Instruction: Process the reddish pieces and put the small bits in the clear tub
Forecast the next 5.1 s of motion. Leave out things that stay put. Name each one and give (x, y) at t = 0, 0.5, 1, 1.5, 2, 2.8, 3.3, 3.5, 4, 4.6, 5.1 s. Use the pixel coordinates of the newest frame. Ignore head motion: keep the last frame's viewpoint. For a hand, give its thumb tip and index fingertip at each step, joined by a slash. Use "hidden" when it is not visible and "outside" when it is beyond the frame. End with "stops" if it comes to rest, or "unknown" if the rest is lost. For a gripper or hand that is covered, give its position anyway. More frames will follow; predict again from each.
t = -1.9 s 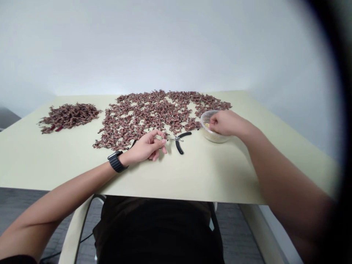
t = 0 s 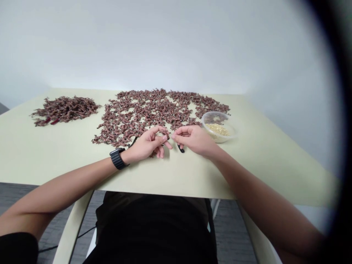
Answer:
left hand: (169, 137)/(168, 134) (170, 141)/(170, 137) (170, 138)/(168, 137) (170, 140)/(167, 140) (170, 143)/(167, 140) (169, 145)/(168, 141) (168, 139)/(166, 140) (169, 141)/(167, 142) (170, 144)/(167, 143) stops
right hand: (172, 138)/(174, 140) (172, 138)/(174, 141) (172, 136)/(172, 137) (173, 138)/(172, 140) (168, 137)/(171, 142) (167, 138)/(171, 142) (171, 139)/(171, 144) (172, 142)/(171, 146) (172, 142)/(175, 149) (172, 143)/(179, 149) (170, 140)/(174, 147)

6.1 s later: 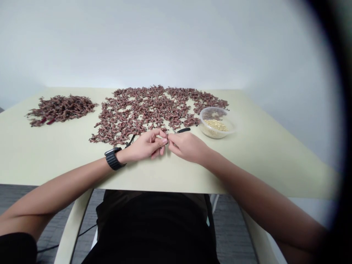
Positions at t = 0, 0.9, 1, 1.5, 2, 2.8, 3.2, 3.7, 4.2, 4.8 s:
small reddish beaded piece: (167, 139) (167, 139) (167, 139) (168, 139) (167, 137) (167, 139) (167, 139) (165, 135) (162, 135) (165, 133)
left hand: (170, 141)/(167, 142) (170, 140)/(167, 141) (171, 140)/(167, 143) (170, 143)/(168, 144) (168, 139)/(167, 137) (170, 140)/(167, 145) (170, 143)/(167, 143) (166, 134)/(166, 134) (164, 133)/(162, 136) (164, 133)/(164, 133)
right hand: (170, 143)/(173, 147) (170, 143)/(173, 145) (170, 144)/(173, 146) (169, 144)/(173, 152) (170, 139)/(174, 146) (169, 146)/(171, 146) (167, 144)/(172, 151) (168, 138)/(170, 143) (163, 139)/(164, 132) (164, 138)/(165, 135)

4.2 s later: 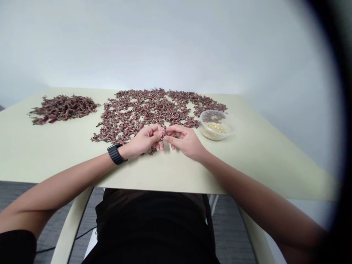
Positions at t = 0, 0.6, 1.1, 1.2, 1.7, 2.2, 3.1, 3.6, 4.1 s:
left hand: (166, 133)/(163, 137) (165, 134)/(165, 133) (163, 133)/(165, 133) (162, 133)/(164, 134) (162, 135)/(163, 138) (161, 136)/(164, 138) (164, 132)/(161, 138) (163, 135)/(156, 140) (161, 137)/(156, 140)
right hand: (165, 139)/(165, 133) (165, 138)/(166, 135) (164, 139)/(164, 129) (164, 139)/(163, 129) (162, 140)/(159, 140) (162, 141)/(159, 140) (164, 141)/(161, 130) stops

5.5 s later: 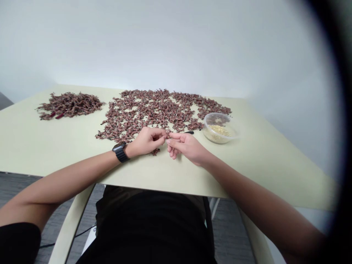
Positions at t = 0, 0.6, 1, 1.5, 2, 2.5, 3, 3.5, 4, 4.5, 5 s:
small reddish beaded piece: (167, 136) (168, 135) (148, 112) hidden hidden hidden hidden hidden hidden hidden hidden
small reddish beaded piece: hidden hidden hidden hidden (134, 125) (133, 113) (132, 108) (123, 100) (158, 125) (171, 138) (171, 137)
tiny gold bit: hidden hidden hidden hidden hidden hidden hidden hidden (190, 122) (173, 136) (174, 133)
left hand: (166, 138)/(166, 143) (167, 136)/(166, 139) (145, 110)/(145, 113) unknown
right hand: (166, 143)/(165, 143) (166, 142)/(162, 135) (170, 134)/(171, 124) (213, 112)/(209, 113) (214, 128)/(215, 129) (217, 127)/(215, 129) (215, 128)/(213, 128) (218, 123)/(217, 126) (190, 120)/(191, 123) (173, 139)/(174, 141) (175, 135)/(175, 137)

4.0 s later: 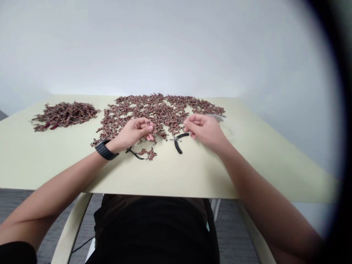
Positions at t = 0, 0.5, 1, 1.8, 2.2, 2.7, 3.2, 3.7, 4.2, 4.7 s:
small reddish beaded piece: (153, 130) (166, 142) (166, 141) (166, 141) (165, 141) (166, 141) (166, 142) (166, 144) (166, 142) (165, 140)
tiny gold bit: (184, 125) (169, 140) (169, 136) hidden hidden hidden hidden hidden hidden hidden
left hand: (155, 127)/(155, 129) (167, 146)/(168, 137) (168, 144)/(165, 139) (168, 144)/(169, 139) (168, 148)/(165, 141) (168, 145)/(166, 141) (169, 147)/(166, 143) (168, 150)/(165, 147) (169, 149)/(166, 146) (167, 146)/(167, 141)
right hand: (184, 122)/(185, 125) (168, 142)/(169, 144) (170, 138)/(170, 140) (168, 141)/(167, 142) (168, 140)/(167, 140) (168, 139)/(167, 140) (168, 142)/(168, 143) (165, 143)/(168, 144) (165, 142)/(168, 135) (190, 116)/(189, 118)

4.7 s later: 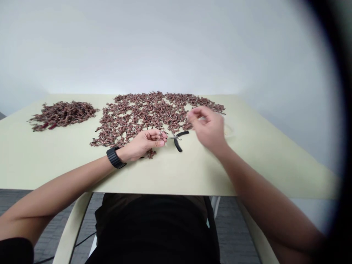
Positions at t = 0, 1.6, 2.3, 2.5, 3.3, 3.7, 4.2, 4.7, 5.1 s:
tiny gold bit: hidden hidden (180, 124) (170, 132) (167, 136) stops
left hand: (166, 144)/(166, 139) (166, 142)/(166, 143) (163, 132)/(161, 136) (169, 138)/(164, 141) (171, 143)/(168, 143) stops
right hand: (190, 114)/(188, 116) (212, 125)/(210, 125) (181, 124)/(182, 125) (173, 132)/(173, 134) (170, 137)/(169, 139) (171, 138)/(170, 141) (168, 138)/(169, 140) (170, 138)/(169, 141) (171, 137)/(170, 140)

